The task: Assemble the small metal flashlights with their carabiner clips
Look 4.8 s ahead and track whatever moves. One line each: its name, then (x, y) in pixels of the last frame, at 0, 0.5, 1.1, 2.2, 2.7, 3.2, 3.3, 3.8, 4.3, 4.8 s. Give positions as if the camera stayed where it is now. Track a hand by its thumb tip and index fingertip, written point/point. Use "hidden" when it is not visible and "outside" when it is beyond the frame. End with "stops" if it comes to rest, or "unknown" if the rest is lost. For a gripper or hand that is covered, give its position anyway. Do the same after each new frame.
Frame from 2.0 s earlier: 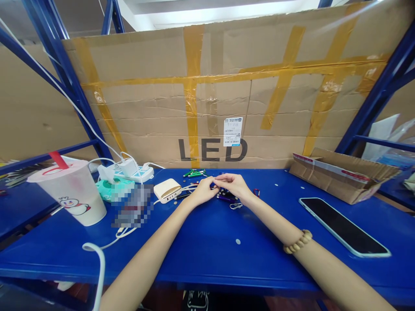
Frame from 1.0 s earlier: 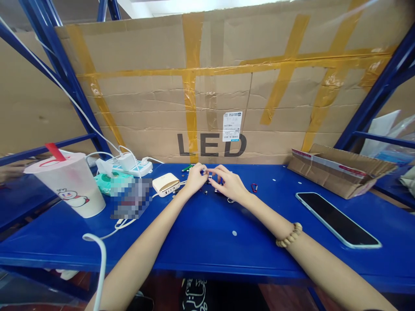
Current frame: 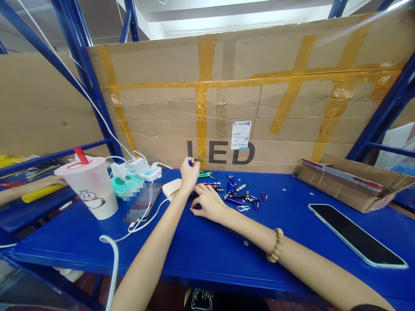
blue metal flashlight: (192, 162) (216, 182) (211, 178) (209, 174) (216, 181) (214, 181) (210, 177) (207, 175) (215, 180) (221, 179)
left hand: (197, 164)/(194, 165) (216, 182)/(217, 186) (211, 178)/(211, 182) (212, 173)/(209, 179) (220, 184)/(225, 182) (216, 182)/(218, 185) (212, 180)/(212, 182) (211, 177)/(209, 177) (218, 178)/(217, 178) (225, 180)/(225, 180)
right hand: (192, 211)/(193, 210) (222, 180)/(221, 181) (218, 184)/(214, 178) (216, 176)/(214, 175) (220, 182)/(217, 182) (221, 185)/(217, 183) (219, 192)/(214, 186) (223, 193)/(219, 191) (228, 179)/(228, 171) (233, 174)/(228, 171)

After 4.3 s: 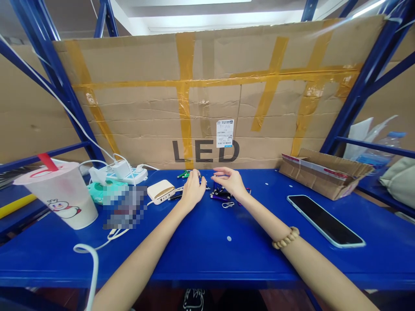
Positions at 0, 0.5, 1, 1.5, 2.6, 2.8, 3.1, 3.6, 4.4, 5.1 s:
blue metal flashlight: (200, 179) (206, 178) (211, 179) (211, 182) (206, 177) (208, 179) stops
left hand: (203, 177)/(202, 177) (208, 178)/(210, 179) (214, 181)/(215, 184) (213, 184)/(215, 185) (208, 177)/(212, 176) (210, 179)/(215, 178) (213, 182)/(217, 183) (213, 183)/(217, 180) (211, 181)/(215, 183) (214, 180)/(216, 178)
right hand: (212, 178)/(212, 170) (217, 172)/(212, 170) (213, 174)/(212, 175) (211, 178)/(216, 186) (215, 179)/(211, 175) (217, 179)/(211, 179) (218, 179)/(215, 181) (212, 182)/(217, 185) (216, 181)/(214, 182) (211, 174)/(216, 184)

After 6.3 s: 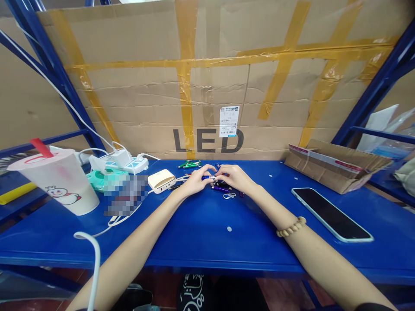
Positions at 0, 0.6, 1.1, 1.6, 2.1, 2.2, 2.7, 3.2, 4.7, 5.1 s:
blue metal flashlight: (208, 177) (210, 175) (210, 176) (210, 172) (211, 176) (210, 176) (212, 174) (210, 175) (206, 174) (200, 170)
left hand: (215, 180)/(217, 173) (215, 178)/(219, 172) (216, 178)/(219, 176) (215, 173)/(215, 170) (219, 178)/(215, 178) (219, 177)/(216, 177) (216, 175)/(219, 172) (215, 173)/(216, 178) (208, 164)/(209, 178) (200, 164)/(203, 172)
right hand: (216, 177)/(215, 179) (214, 173)/(217, 183) (214, 173)/(218, 184) (218, 170)/(216, 172) (220, 174)/(221, 176) (220, 173)/(221, 175) (217, 170)/(221, 178) (218, 171)/(214, 170) (213, 165)/(215, 180) (224, 171)/(221, 170)

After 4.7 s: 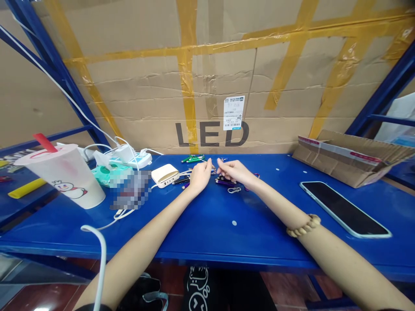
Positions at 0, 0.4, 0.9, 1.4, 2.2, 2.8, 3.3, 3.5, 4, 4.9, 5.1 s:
blue metal flashlight: (210, 168) (203, 164) (204, 165) (203, 165) (205, 167) (204, 165) (203, 161) (203, 160) (206, 160) stops
blue carabiner clip: hidden hidden hidden (225, 161) (218, 172) (221, 161) (215, 166) (214, 164) (219, 163) (218, 167) (219, 169)
left hand: (211, 158)/(213, 172) (203, 158)/(206, 166) (205, 160)/(207, 167) (204, 159)/(207, 167) (205, 160)/(209, 168) (205, 149)/(207, 162) (216, 157)/(206, 162) (216, 156)/(207, 162) (218, 157)/(208, 162) (217, 161)/(207, 166) (217, 161)/(208, 167)
right hand: (217, 159)/(219, 173) (228, 164)/(225, 164) (226, 170)/(226, 172) (228, 158)/(227, 161) (222, 176)/(218, 175) (220, 162)/(219, 166) (215, 169)/(212, 164) (214, 166)/(212, 164) (218, 159)/(226, 174) (217, 172)/(216, 171) (217, 172)/(220, 177)

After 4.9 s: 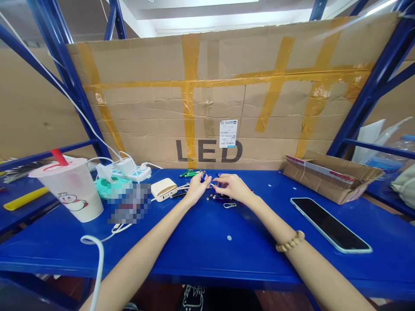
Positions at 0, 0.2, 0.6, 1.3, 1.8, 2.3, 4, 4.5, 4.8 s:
blue metal flashlight: (204, 177) (204, 178) (202, 175) (204, 175) (202, 176) (202, 175) (186, 170) (190, 179) hidden
left hand: (214, 176)/(205, 181) (214, 177)/(206, 182) (215, 172)/(206, 178) (215, 173)/(206, 178) (211, 173)/(204, 179) (212, 172)/(204, 178) (193, 168)/(190, 174) (189, 177)/(193, 177) (193, 176)/(195, 175)
right hand: (214, 187)/(213, 186) (214, 187)/(216, 192) (212, 178)/(209, 171) (213, 182)/(210, 180) (212, 184)/(210, 183) (212, 181)/(213, 186) (227, 172)/(221, 166) (231, 175)/(227, 174) (236, 179)/(232, 177)

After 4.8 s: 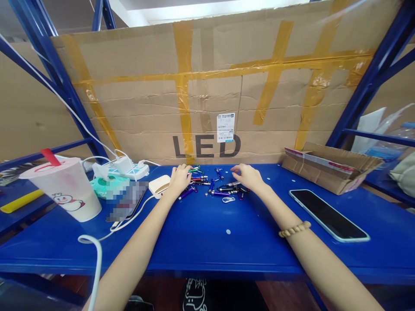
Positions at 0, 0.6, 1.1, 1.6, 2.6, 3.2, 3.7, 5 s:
black metal flashlight: hidden (188, 159) (186, 155) (187, 157) (209, 171) (201, 166) (202, 168) (196, 170)
small flashlight end cap: hidden hidden hidden hidden (216, 167) (242, 153) (232, 159) hidden
left hand: (191, 172)/(193, 171) (188, 161)/(189, 163) (191, 160)/(187, 157) (189, 156)/(192, 157) (214, 171)/(219, 170) (208, 168)/(208, 166) (210, 172)/(209, 170) (195, 164)/(198, 176)
right hand: (234, 173)/(231, 171) (228, 175)/(226, 173) (227, 177)/(225, 175) (228, 178)/(224, 176) (216, 164)/(215, 166) (243, 149)/(241, 152) (231, 159)/(229, 161) (239, 171)/(236, 170)

